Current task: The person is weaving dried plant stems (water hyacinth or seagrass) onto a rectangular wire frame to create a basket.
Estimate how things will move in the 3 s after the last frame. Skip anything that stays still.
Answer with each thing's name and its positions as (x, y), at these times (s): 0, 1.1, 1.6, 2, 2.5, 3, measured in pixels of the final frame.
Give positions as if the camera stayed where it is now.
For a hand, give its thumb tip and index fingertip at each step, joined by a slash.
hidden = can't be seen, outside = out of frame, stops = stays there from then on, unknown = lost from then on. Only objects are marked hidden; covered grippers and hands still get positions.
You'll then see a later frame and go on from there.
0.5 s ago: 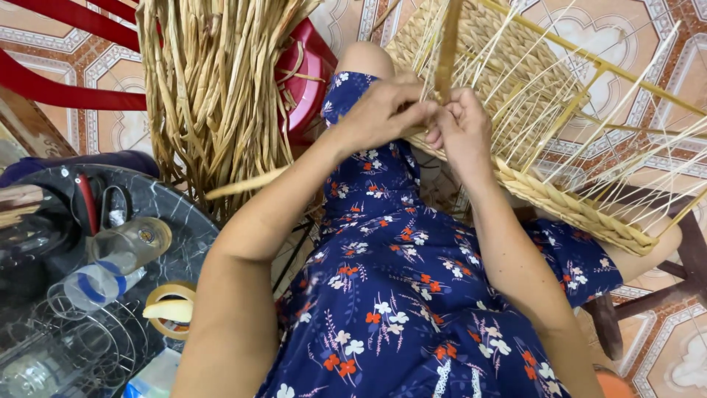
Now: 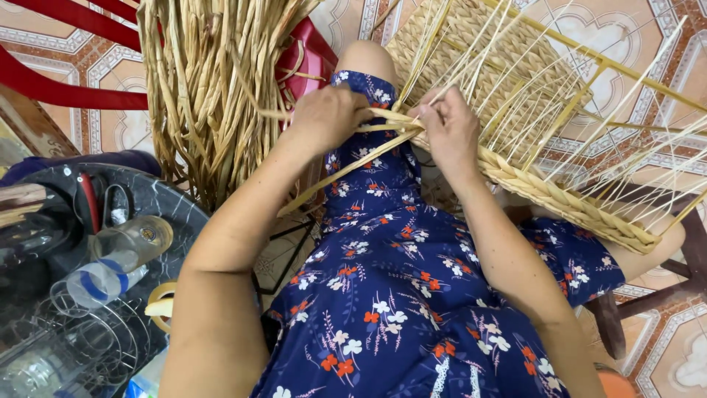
partly woven wire-frame basket: (525, 127) (505, 123) (516, 124) (512, 115) (497, 114) (498, 106)
dried water hyacinth weaving strand: (353, 166) (408, 63) (424, 53) (418, 45) (371, 64) (323, 84)
left hand: (377, 115)/(365, 106) (392, 84)/(400, 76) (398, 86)/(409, 81) (387, 85)/(395, 82) (349, 94)/(349, 81) (307, 83)/(304, 68)
right hand: (424, 106)/(424, 102) (411, 99)/(424, 85) (401, 99)/(401, 105) (399, 101)/(399, 100) (405, 90)/(399, 84) (403, 91)/(398, 83)

